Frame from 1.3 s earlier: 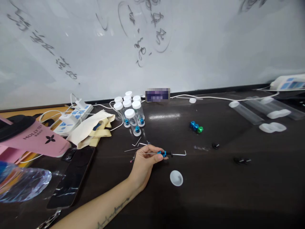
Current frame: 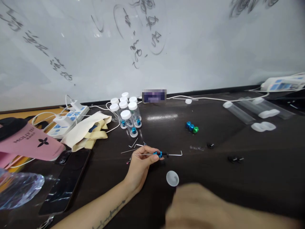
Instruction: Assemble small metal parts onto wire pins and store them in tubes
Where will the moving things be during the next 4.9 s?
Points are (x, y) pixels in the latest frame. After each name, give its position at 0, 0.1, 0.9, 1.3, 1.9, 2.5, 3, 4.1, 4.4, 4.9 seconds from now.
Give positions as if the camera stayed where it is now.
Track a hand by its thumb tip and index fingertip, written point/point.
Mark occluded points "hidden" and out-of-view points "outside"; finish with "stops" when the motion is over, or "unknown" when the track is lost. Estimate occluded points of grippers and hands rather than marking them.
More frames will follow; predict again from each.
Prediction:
right hand: outside (177, 174)/(169, 171) (171, 158)/(166, 154) (170, 160)/(166, 154) (169, 161)/(165, 152) (169, 161)/(165, 150) (169, 161)/(164, 152) (179, 159)/(166, 152) (180, 159)/(165, 152) (181, 160)/(166, 150)

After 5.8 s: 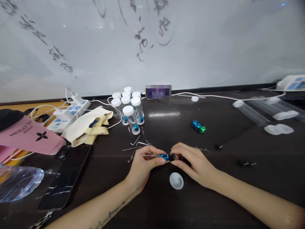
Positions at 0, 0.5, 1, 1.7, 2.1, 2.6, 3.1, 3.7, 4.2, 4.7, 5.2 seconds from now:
right hand: (173, 161)/(173, 161) (181, 160)/(173, 159) (188, 164)/(170, 153) (186, 164)/(168, 151) (186, 163)/(168, 151) (186, 161)/(168, 151) (186, 161)/(169, 151) (188, 163)/(170, 152) (193, 165)/(170, 152) stops

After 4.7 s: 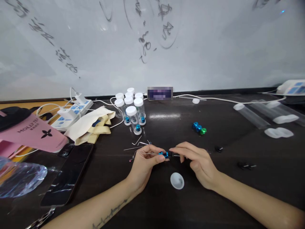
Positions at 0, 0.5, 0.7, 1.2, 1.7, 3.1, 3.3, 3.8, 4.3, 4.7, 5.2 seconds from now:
left hand: (167, 157)/(162, 153) (167, 157)/(162, 152) (167, 157)/(162, 153) (167, 157)/(162, 153) (167, 157)/(162, 153) (171, 165)/(165, 157) (169, 161)/(164, 155) stops
right hand: (196, 165)/(171, 151) (194, 166)/(170, 151) (194, 164)/(171, 148) (193, 164)/(170, 148) (191, 165)/(170, 149) (180, 159)/(173, 159) (187, 161)/(173, 157) (189, 164)/(171, 154) (190, 163)/(171, 152) stops

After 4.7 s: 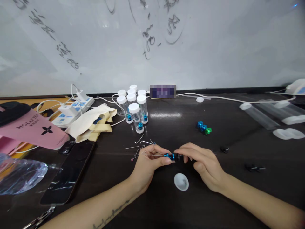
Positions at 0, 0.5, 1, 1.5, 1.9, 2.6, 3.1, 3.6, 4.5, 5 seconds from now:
right hand: (198, 165)/(176, 153) (199, 165)/(176, 152) (191, 182)/(171, 158) (179, 165)/(174, 154) (181, 166)/(178, 159) (193, 167)/(176, 152) (193, 168)/(176, 153) (194, 166)/(176, 152) (192, 163)/(176, 151) (190, 164)/(175, 153)

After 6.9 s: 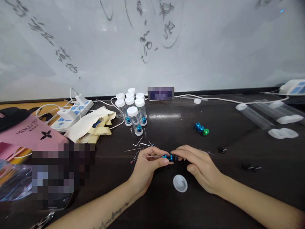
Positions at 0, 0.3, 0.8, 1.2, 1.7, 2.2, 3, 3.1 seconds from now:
right hand: (191, 169)/(172, 154) (192, 170)/(173, 153) (191, 171)/(173, 152) (182, 165)/(173, 151) (178, 163)/(174, 160) stops

